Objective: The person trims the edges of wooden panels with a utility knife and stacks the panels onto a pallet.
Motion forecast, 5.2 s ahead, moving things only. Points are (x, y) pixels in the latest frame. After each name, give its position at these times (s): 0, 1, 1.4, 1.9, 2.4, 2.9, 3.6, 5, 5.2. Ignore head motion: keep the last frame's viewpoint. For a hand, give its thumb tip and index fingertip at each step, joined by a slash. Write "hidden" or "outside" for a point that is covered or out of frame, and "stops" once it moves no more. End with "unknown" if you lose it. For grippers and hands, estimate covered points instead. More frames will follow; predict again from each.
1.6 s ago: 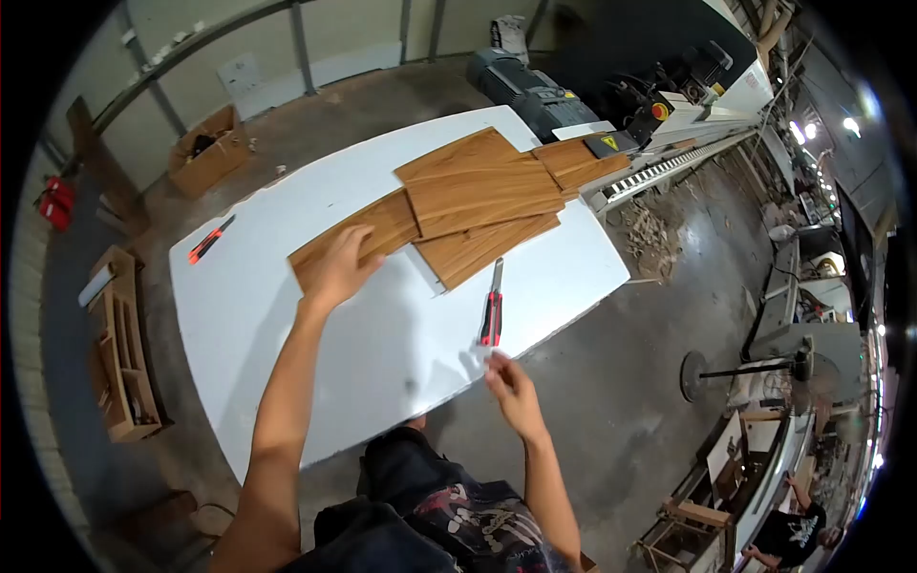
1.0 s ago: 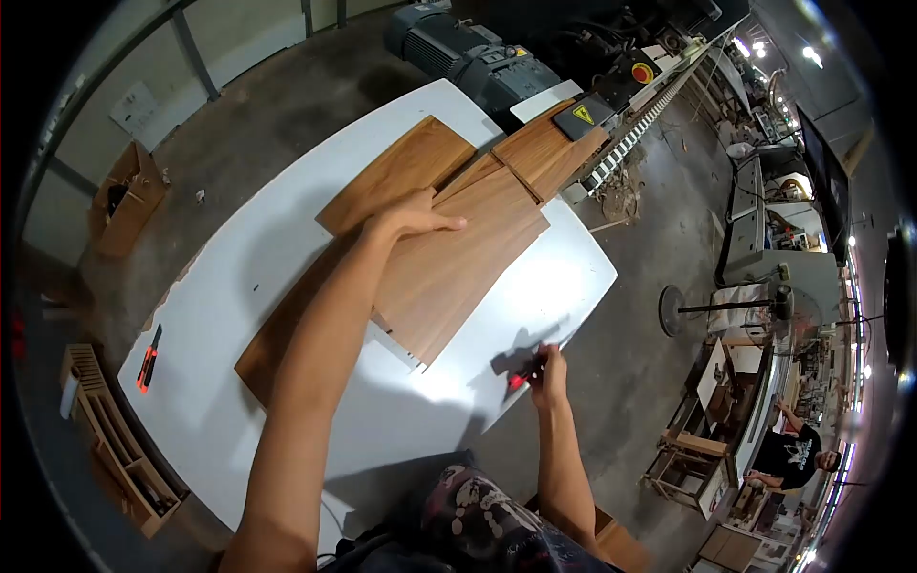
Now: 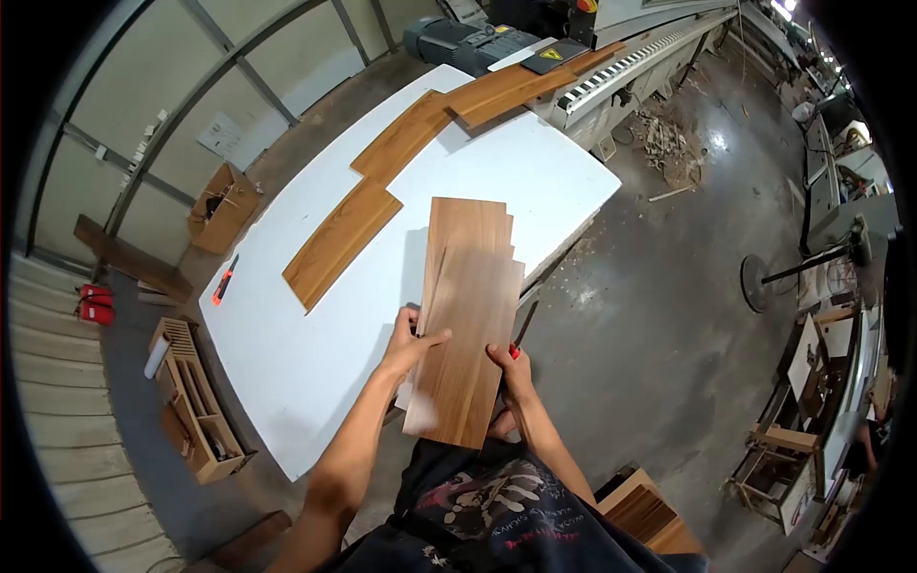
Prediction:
red and black utility knife: (516, 350) (477, 260) (460, 250) (484, 257) (468, 283) (466, 282) (468, 281) (566, 338) (545, 338)
stack of wood-grain panels: (466, 322) (460, 276) (479, 259) (487, 255) (444, 277) (443, 283) (442, 279) (435, 282) (442, 285)
wood-grain panel: (341, 244) (341, 244) (341, 244) (340, 236) (404, 165) hidden hidden hidden hidden
wood-grain panel: (401, 138) (401, 138) (401, 138) (401, 138) (401, 138) (401, 138) (456, 155) hidden hidden
wood-grain panel: (502, 93) (502, 93) (502, 93) (502, 93) (426, 148) (459, 160) (477, 146) (460, 164) (460, 164)
left hand: (450, 329)/(424, 316) (441, 286)/(434, 255) (435, 305)/(449, 275) (343, 264)/(319, 221) (442, 179)/(425, 134) (473, 159)/(451, 125) (478, 192)/(471, 144) (356, 300)/(349, 234) (363, 300)/(359, 243)
right hand: (491, 344)/(487, 337) (443, 269)/(488, 261) (447, 279)/(480, 248) (485, 288)/(493, 247) (465, 317)/(457, 266) (467, 312)/(457, 263) (466, 309)/(462, 261) (557, 343)/(581, 287) (530, 347)/(555, 290)

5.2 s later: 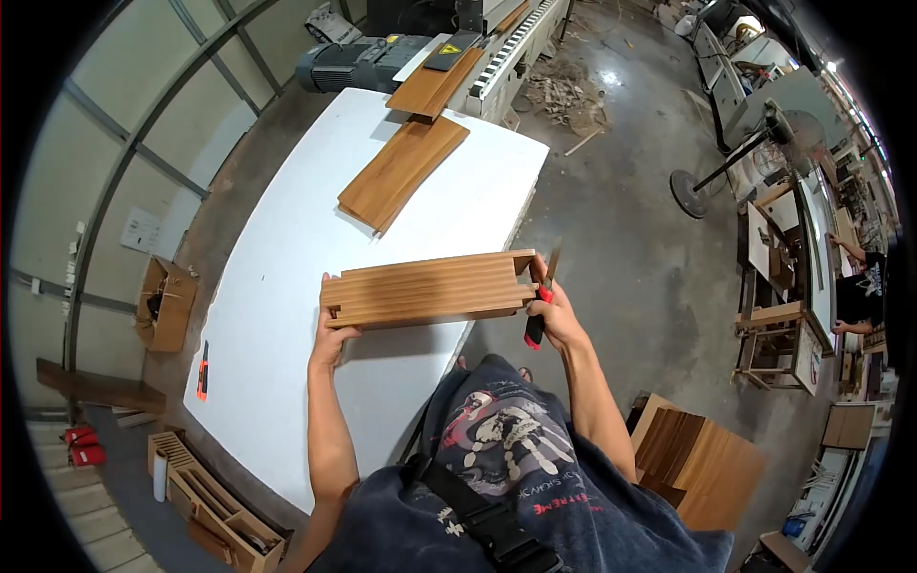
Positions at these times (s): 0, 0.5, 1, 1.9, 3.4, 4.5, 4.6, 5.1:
red and black utility knife: (543, 301) (540, 311) (543, 307) (558, 325) (526, 375) (520, 380) (510, 394) (481, 387)
stack of wood-grain panels: (430, 289) (432, 290) (431, 290) (437, 289) (494, 332) (485, 340) stops
left hand: (357, 332)/(331, 280) (368, 330)/(350, 288) (369, 331)/(354, 293) (365, 328)/(355, 294) (485, 358)/(511, 301) (473, 362)/(499, 312) (471, 361)/(496, 310) (465, 360)/(493, 308)
right hand: (533, 313)/(533, 257) (530, 322)/(529, 261) (536, 316)/(528, 263) (550, 341)/(540, 282) (537, 372)/(522, 367) (519, 372)/(511, 365) (502, 389)/(499, 382) (474, 392)/(486, 379)

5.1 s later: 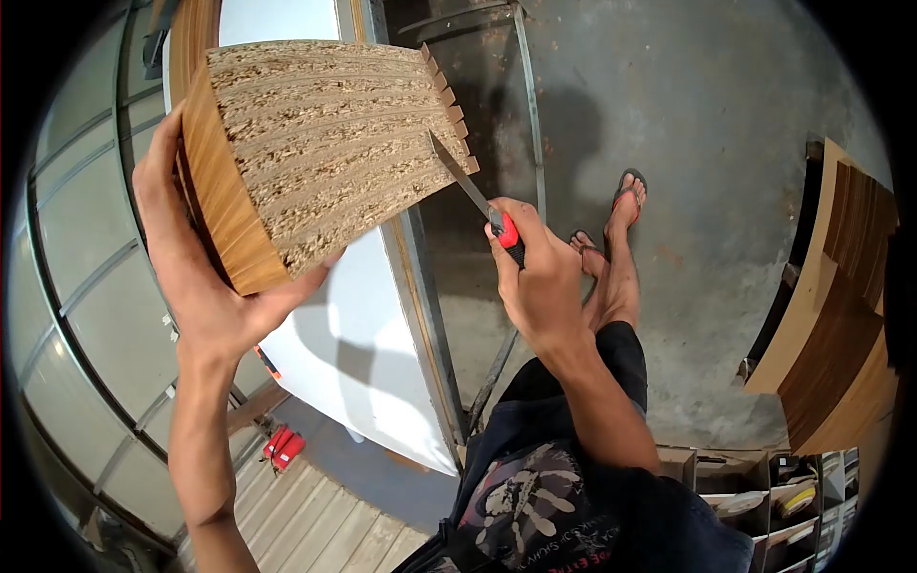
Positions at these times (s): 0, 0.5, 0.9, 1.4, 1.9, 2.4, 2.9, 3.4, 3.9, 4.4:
red and black utility knife: (502, 226) (510, 224) (495, 195) (491, 178) (483, 158) (475, 136) (465, 106) (481, 142) (479, 100) (809, 360)
stack of wood-grain panels: (294, 165) (301, 167) (303, 168) (302, 166) (301, 167) (297, 171) (297, 173) (296, 173) (270, 166) (161, 256)
left hand: (313, 239)/(183, 105) (312, 258)/(173, 118) (320, 264)/(168, 127) (323, 261)/(172, 119) (323, 271)/(175, 123) (322, 254)/(176, 116) (326, 247)/(182, 113) (322, 251)/(194, 115) (329, 248)/(187, 99) (281, 287)/(117, 123)
right hand: (493, 243)/(499, 205) (504, 233)/(501, 203) (492, 215)/(488, 176) (491, 191)/(487, 164) (479, 173)/(480, 151) (471, 156)/(472, 129) (460, 134)/(468, 110) (462, 142)/(471, 118) (490, 132)/(491, 101) (800, 362)/(808, 358)

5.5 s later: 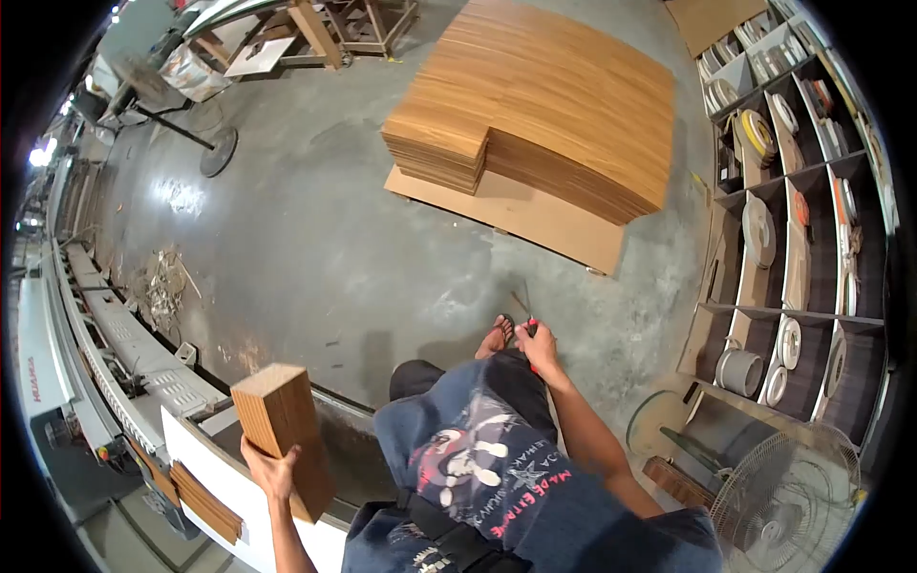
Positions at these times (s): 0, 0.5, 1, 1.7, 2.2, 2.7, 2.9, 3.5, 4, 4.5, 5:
red and black utility knife: (532, 327) (559, 274) (567, 231) (560, 231) (556, 231) (513, 235) (510, 230) (513, 244) (571, 250) (565, 268) (617, 252)
stack of wood-grain panels: (284, 437) (490, 222) (521, 218) (519, 206) (523, 201) (523, 213) (521, 209) (523, 209) (524, 202) (515, 245) (568, 234)
left hand: (297, 450)/(248, 431) (491, 218)/(467, 216) (509, 211)/(510, 219) (510, 203)/(507, 209) (509, 196)/(509, 204) (511, 186)/(513, 190) (512, 186)/(513, 189) (513, 188)/(514, 192) (509, 198)/(507, 199) (503, 239)/(501, 239) (556, 230)/(556, 232)
right hand: (517, 330)/(522, 332) (546, 271)/(554, 270) (554, 228)/(559, 229) (552, 221)/(557, 225) (563, 219)/(557, 226) (510, 227)/(513, 214) (506, 223)/(507, 211) (511, 239)/(511, 233) (567, 237)/(564, 241) (560, 257)/(561, 264) (611, 243)/(611, 247)

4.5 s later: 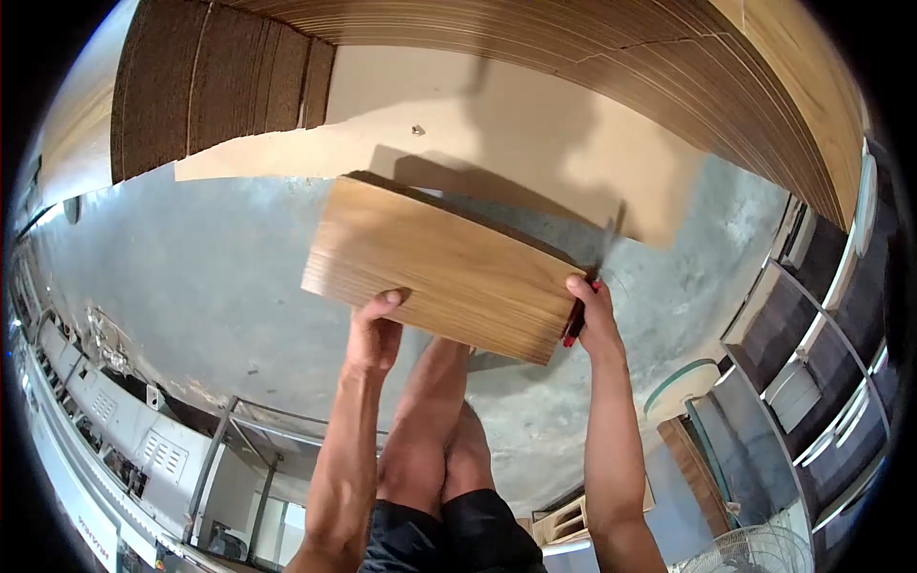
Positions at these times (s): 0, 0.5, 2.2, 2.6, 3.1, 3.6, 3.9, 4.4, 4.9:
red and black utility knife: (585, 298) (705, 242) (763, 435) hidden hidden outside outside outside outside
stack of wood-grain panels: (444, 269) (597, 183) (650, 173) (650, 173) (650, 173) hidden hidden hidden hidden
left hand: (394, 292)/(398, 265) (567, 196)/(564, 190) outside outside outside outside outside outside outside
right hand: (573, 275)/(574, 269) (699, 220)/(691, 216) (767, 441)/(769, 417) unknown

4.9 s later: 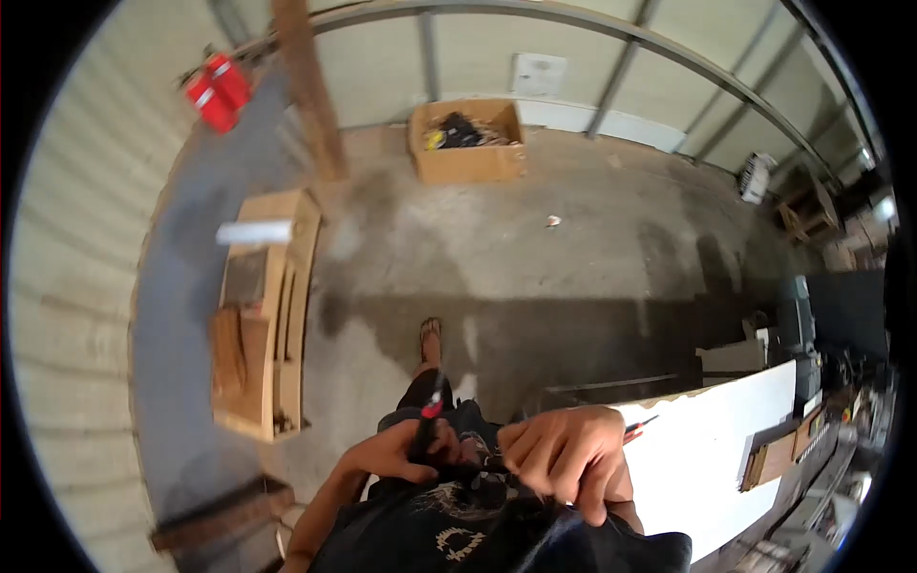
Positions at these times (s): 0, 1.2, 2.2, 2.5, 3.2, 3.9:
red and black utility knife: (428, 418) (755, 150) (787, 195) (791, 202) (807, 221) (819, 238)
left hand: (436, 478)/(427, 451) (757, 155)/(754, 158) (766, 201)/(763, 199) (792, 206)/(789, 205) (815, 228)/(811, 225) (820, 238)/(815, 234)
right hand: (610, 524)/(579, 493) (778, 148)/(776, 153) (825, 234)/(826, 237) (825, 264)/(825, 272) (814, 305)/(819, 313) (816, 307)/(813, 308)

